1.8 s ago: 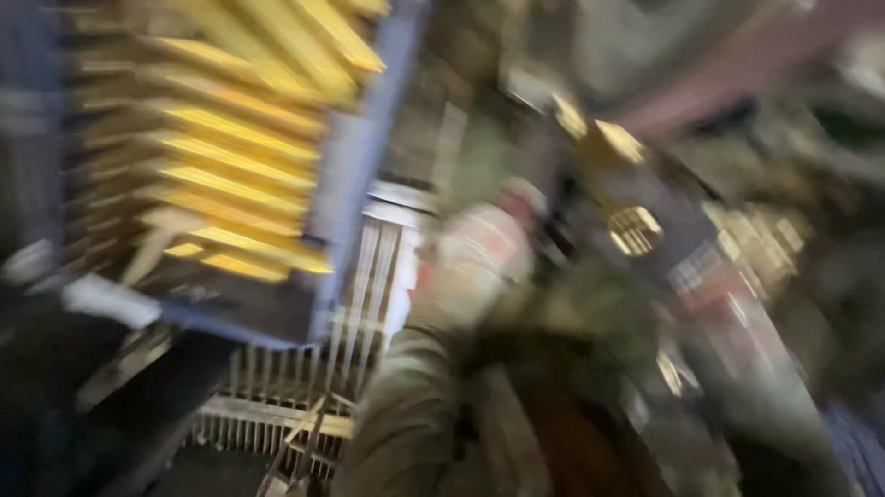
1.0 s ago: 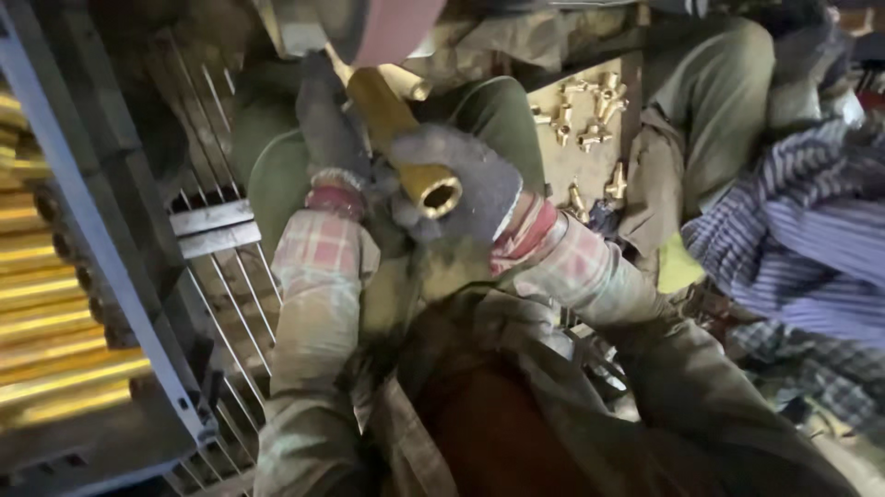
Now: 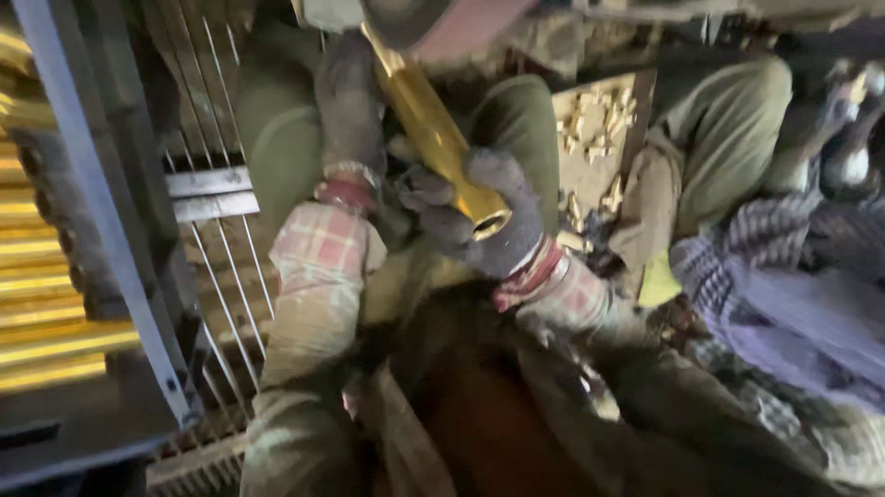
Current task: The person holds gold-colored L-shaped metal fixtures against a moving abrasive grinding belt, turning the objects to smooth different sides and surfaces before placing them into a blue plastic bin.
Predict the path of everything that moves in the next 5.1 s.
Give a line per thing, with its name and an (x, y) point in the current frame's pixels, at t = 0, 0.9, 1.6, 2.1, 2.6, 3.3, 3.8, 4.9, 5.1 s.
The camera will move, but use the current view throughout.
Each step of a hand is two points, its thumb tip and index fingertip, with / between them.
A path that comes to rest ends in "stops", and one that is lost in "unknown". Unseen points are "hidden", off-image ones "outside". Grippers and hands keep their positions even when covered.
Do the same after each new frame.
gold L-shaped metal fixture: (430, 128) (432, 137) (428, 120) (425, 96) (435, 109) (441, 132) (469, 263) (503, 241) (504, 227)
left hand: (355, 57)/(362, 35) (356, 53)/(366, 31) (351, 47)/(352, 22) (354, 48)/(358, 20) (357, 50)/(349, 20) (343, 83)/(335, 48) (388, 241)/(395, 211) (355, 208)/(356, 180) (363, 178)/(353, 146)
right hand: (480, 159)/(409, 154) (454, 204)/(434, 173) (461, 219)/(439, 164) (459, 127)/(429, 131) (468, 122)/(405, 131) (499, 247)/(455, 199) (491, 323)/(472, 243) (521, 277)/(469, 257) (532, 284)/(475, 225)

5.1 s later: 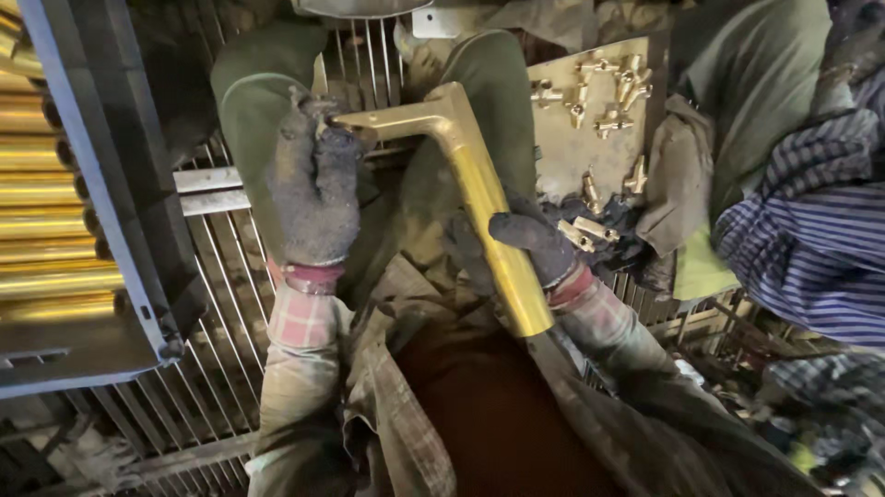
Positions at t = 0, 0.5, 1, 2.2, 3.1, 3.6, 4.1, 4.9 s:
gold L-shaped metal fixture: (473, 177) (467, 165) (410, 220) (498, 190) (476, 173) (472, 71) (458, 61) (474, 55)
left hand: (335, 134)/(328, 109) (320, 156)/(310, 117) (322, 179)/(320, 123) (361, 190)/(349, 156) (326, 147)/(338, 121) (363, 39)/(360, 25) (342, 34)/(348, 36) (353, 32)/(347, 26)
right hand: (500, 227)/(453, 183) (500, 246)/(466, 224) (456, 282)/(457, 187) (522, 302)/(482, 214) (517, 246)/(462, 210) (489, 68)/(465, 77) (453, 35)/(419, 48) (491, 55)/(465, 40)

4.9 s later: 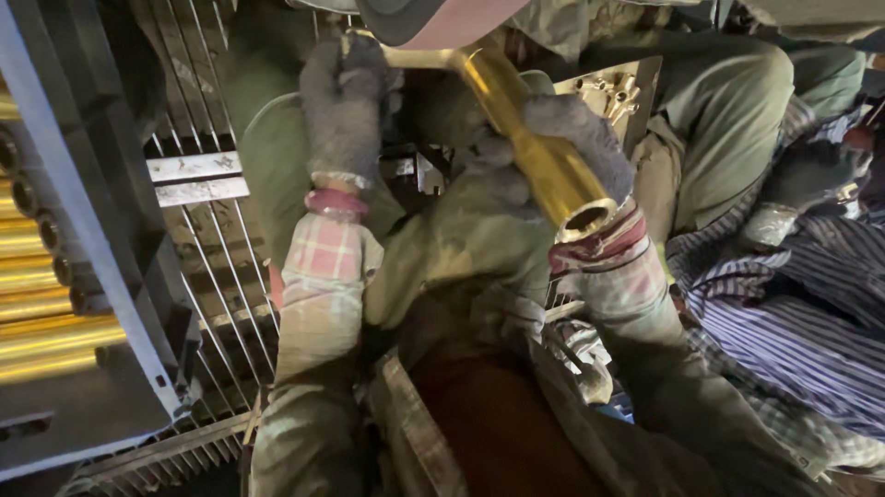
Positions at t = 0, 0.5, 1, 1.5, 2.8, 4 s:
gold L-shaped metal fixture: (512, 110) (500, 210) (514, 237) (485, 121) (465, 222) (524, 158)
left hand: (367, 53)/(355, 40) (366, 180)/(371, 141) (362, 232)/(359, 183) (337, 62)/(321, 46) (326, 241)/(299, 197) (405, 256)/(395, 195)
right hand: (553, 141)/(518, 109) (492, 285)/(480, 246) (516, 334)/(495, 232) (519, 133)/(479, 134) (468, 317)/(448, 233) (461, 168)/(467, 91)

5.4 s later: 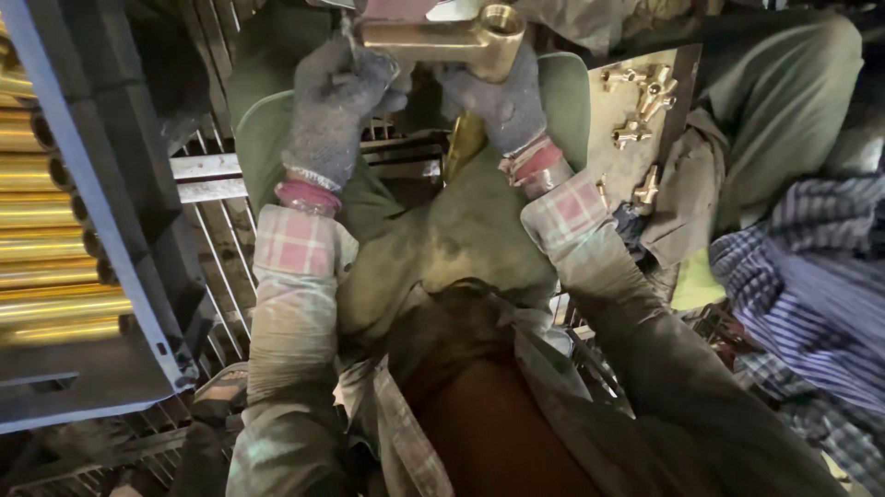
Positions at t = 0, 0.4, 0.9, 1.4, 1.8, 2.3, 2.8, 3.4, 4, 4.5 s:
gold L-shaped metal fixture: (477, 48) (470, 56) (471, 43) (465, 38) (456, 45) (454, 40) (450, 44) (449, 64) (437, 70) (442, 75)
left hand: (384, 64)/(386, 50) (386, 55)/(383, 52) (382, 66)/(378, 49) (372, 51)/(370, 42) (365, 58)/(341, 42) (348, 64)/(348, 51) (349, 62)/(343, 44) (342, 67)/(321, 49) (337, 64)/(307, 47) (340, 76)/(335, 63)
right hand: (448, 69)/(454, 38) (439, 77)/(439, 54) (451, 86)/(446, 55) (439, 70)/(439, 51) (443, 67)/(435, 59) (433, 75)/(442, 40) (420, 70)/(420, 47) (414, 83)/(420, 53) (405, 87)/(408, 72) (406, 88)/(415, 64)

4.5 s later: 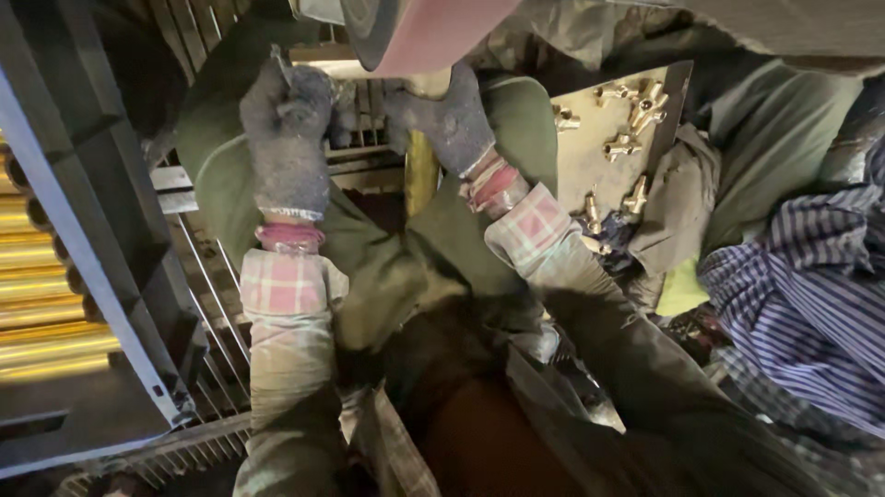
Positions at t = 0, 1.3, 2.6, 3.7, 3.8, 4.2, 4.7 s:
gold L-shaped metal fixture: (426, 86) (445, 181) (424, 77) (455, 192) (463, 199) (502, 283) (439, 272)
left hand: (323, 87)/(317, 74) (336, 222)/(327, 194) (324, 90)/(310, 65) (378, 307)/(396, 269) (403, 322)/(413, 284) (293, 386)/(267, 334) (259, 297)/(214, 252)
right hand: (390, 99)/(399, 74) (439, 212)/(450, 145) (388, 113)/(389, 101) (437, 144)/(434, 117) (453, 157)/(442, 132) (439, 272)/(434, 224) (417, 340)/(411, 285)

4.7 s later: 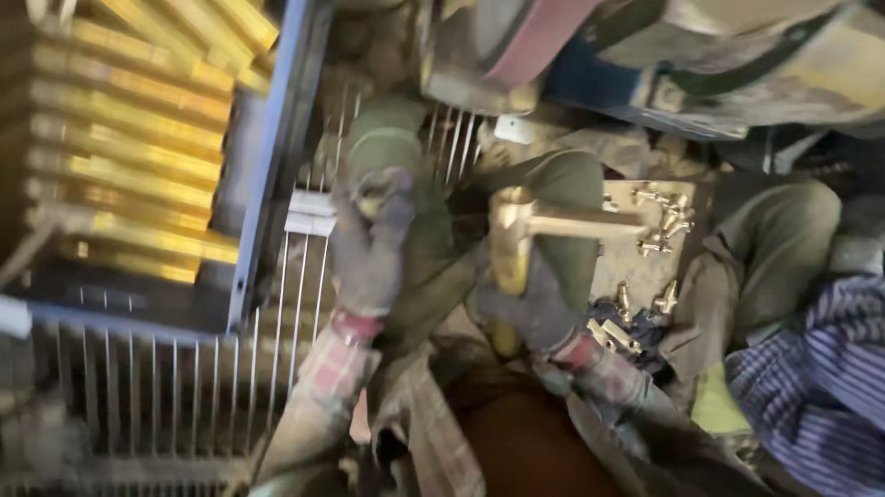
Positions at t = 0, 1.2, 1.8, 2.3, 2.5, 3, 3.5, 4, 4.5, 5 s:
gold L-shaped metal fixture: (512, 248) (542, 231) (560, 143) (551, 149) (548, 152) (547, 153) (546, 193) (542, 276) (426, 214) (278, 174)
left hand: (401, 200)/(380, 170) (464, 233)/(472, 212) (492, 151)/(487, 131) (497, 140)/(504, 134) (495, 145)/(496, 133) (488, 144)/(487, 139) (482, 176)/(489, 176) (451, 282)/(453, 252) (424, 300)/(412, 266) (353, 264)/(302, 222)
right hand: (481, 305)/(486, 258) (537, 228)/(559, 193) (571, 128)/(589, 112) (549, 152)/(557, 130) (546, 165)/(546, 138) (549, 174)/(536, 133) (541, 235)/(531, 199) (519, 269)/(546, 231) (391, 283)/(401, 233) (273, 247)/(268, 189)

